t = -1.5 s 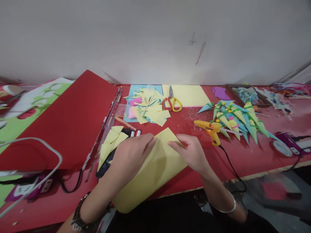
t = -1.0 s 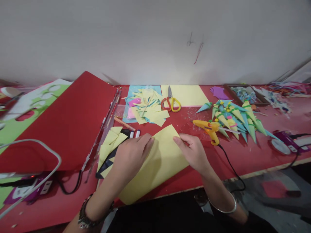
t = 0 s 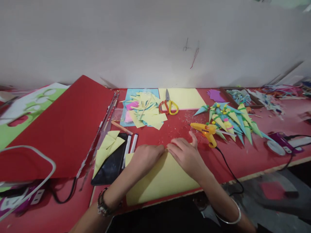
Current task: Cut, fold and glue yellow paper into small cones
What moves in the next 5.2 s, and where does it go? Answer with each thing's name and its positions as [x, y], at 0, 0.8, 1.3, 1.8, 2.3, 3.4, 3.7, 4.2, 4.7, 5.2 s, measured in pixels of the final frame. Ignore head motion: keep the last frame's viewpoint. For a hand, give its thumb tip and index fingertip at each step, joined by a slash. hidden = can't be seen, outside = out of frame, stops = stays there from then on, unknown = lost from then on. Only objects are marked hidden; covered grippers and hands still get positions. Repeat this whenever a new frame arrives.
pale yellow paper sheet: [161, 177] [167, 160] [166, 159] [166, 160] [166, 158] [164, 159] [164, 158] [168, 148] [159, 153] [155, 150]
left hand: [160, 150]/[158, 155] [166, 159]/[170, 151] [153, 181]/[159, 159] [142, 185]/[150, 157] [141, 184]/[149, 157] [141, 187]/[149, 156] [147, 183]/[152, 159] [153, 152]/[152, 159] [136, 146]/[140, 150] unknown
right hand: [171, 148]/[170, 148] [170, 137]/[170, 141] [170, 137]/[170, 140] [170, 137]/[168, 139] [153, 189]/[145, 183] [193, 179]/[188, 173] [178, 174]/[175, 172] [173, 152]/[168, 149] [182, 135]/[180, 142] [195, 128]/[190, 126]

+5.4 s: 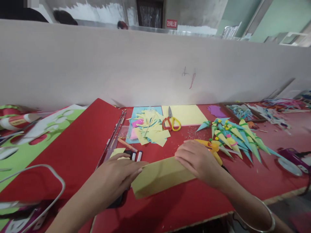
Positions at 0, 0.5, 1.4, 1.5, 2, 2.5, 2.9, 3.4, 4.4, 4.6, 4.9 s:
pale yellow paper sheet: [163, 175] [165, 183] [163, 181] [159, 184] [155, 182] [143, 188] [141, 183] [146, 158] [153, 157] [156, 155] [157, 155]
left hand: [140, 166]/[146, 167] [153, 158]/[149, 170] [154, 166]/[153, 172] [155, 165]/[153, 173] [143, 169]/[146, 173] [136, 168]/[137, 168] [143, 159]/[137, 165] [115, 146]/[112, 145] [157, 177]/[162, 152] [163, 184]/[161, 155] [167, 177]/[158, 159]
right hand: [176, 158]/[175, 161] [167, 162]/[170, 170] [179, 159]/[179, 165] [174, 161]/[174, 167] [183, 155]/[181, 162] [160, 162]/[162, 164] [144, 159]/[143, 160] [164, 138]/[166, 144] [145, 186]/[158, 156] [147, 192]/[157, 161] [147, 194]/[156, 161]

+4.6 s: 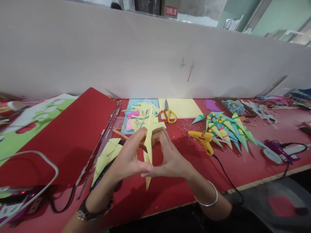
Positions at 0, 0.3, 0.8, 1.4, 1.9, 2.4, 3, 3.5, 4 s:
pale yellow paper sheet: [149, 142] [150, 143] [148, 144] [148, 146] [155, 136] [160, 133] [155, 151] [153, 150] [153, 153]
left hand: [155, 167]/[154, 143] [159, 161]/[151, 146] [153, 170]/[157, 134] [155, 171]/[158, 142] [116, 133]/[119, 128] [134, 114]/[135, 106] [142, 112]/[132, 128] [143, 117]/[134, 132] [144, 120]/[136, 132]
right hand: [140, 176]/[150, 148] [140, 178]/[149, 148] [141, 178]/[152, 149] [149, 169]/[153, 151] [184, 128]/[179, 127] [187, 133]/[179, 133] [190, 125]/[193, 138] [188, 130]/[191, 142] [185, 132]/[191, 145]

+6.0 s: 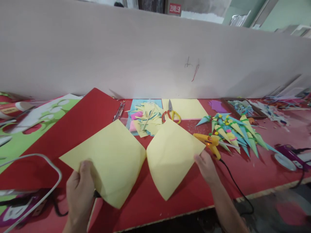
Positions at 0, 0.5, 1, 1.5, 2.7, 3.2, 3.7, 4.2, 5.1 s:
pale yellow paper sheet: [173, 155] [181, 142] [201, 137] [188, 138] [151, 160] [163, 170] [164, 168] [165, 170] [165, 168]
pale yellow paper half-sheet: [109, 162] [121, 166] hidden hidden [109, 157] stops
left hand: [90, 160]/[92, 176] [108, 160]/[109, 162] unknown
right hand: [190, 153]/[187, 147] [194, 144]/[189, 144] [214, 140]/[210, 141] [198, 141]/[194, 139] [168, 176]/[153, 169] [170, 158]/[167, 151] [169, 155]/[165, 153] [170, 154]/[166, 155] [167, 154]/[164, 153]

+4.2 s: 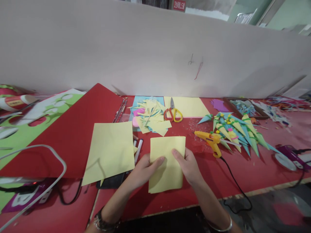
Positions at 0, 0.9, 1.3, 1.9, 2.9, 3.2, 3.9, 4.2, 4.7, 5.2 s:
pale yellow paper sheet: [167, 164] [166, 162] [163, 161] [152, 154] [150, 150] [149, 147] [134, 111] [132, 111] [125, 113] [125, 109]
left hand: [165, 157]/[169, 156] [165, 152]/[169, 147] [163, 148]/[164, 147] [154, 145]/[153, 146] [151, 142]/[147, 145] [149, 140]/[146, 142] [132, 111]/[128, 113] [131, 111]/[127, 113] [126, 114]/[124, 115] [126, 109]/[126, 107]
right hand: [172, 149]/[168, 150] [169, 149]/[166, 149] [171, 139]/[169, 142] [161, 136]/[160, 142] [159, 140]/[162, 148] [159, 136]/[161, 146] [146, 104]/[146, 118] [144, 106]/[151, 119] [146, 119]/[143, 124] [142, 110]/[146, 120]

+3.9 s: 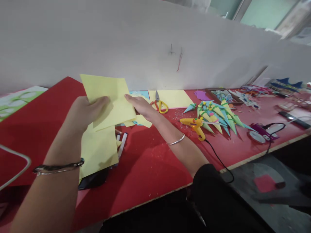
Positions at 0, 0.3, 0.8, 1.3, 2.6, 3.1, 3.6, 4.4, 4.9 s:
pale yellow paper sheet: [109, 102] [108, 103] [100, 106] [97, 99] [122, 123] [125, 126] [125, 124] [128, 121] [130, 116]
left hand: [107, 101]/[104, 106] [106, 102]/[103, 106] [102, 107]/[100, 109] [100, 99]/[100, 99] [117, 105]/[117, 106] [118, 109]/[117, 117] [115, 106]/[111, 113] [121, 107]/[123, 111] [95, 101]/[96, 105]
right hand: [122, 92]/[126, 109] [120, 95]/[130, 109] [126, 110]/[123, 117] [117, 98]/[124, 110] [124, 107]/[138, 113] [129, 107]/[132, 115] [145, 103]/[146, 107] [126, 109]/[129, 116] [138, 99]/[145, 107]

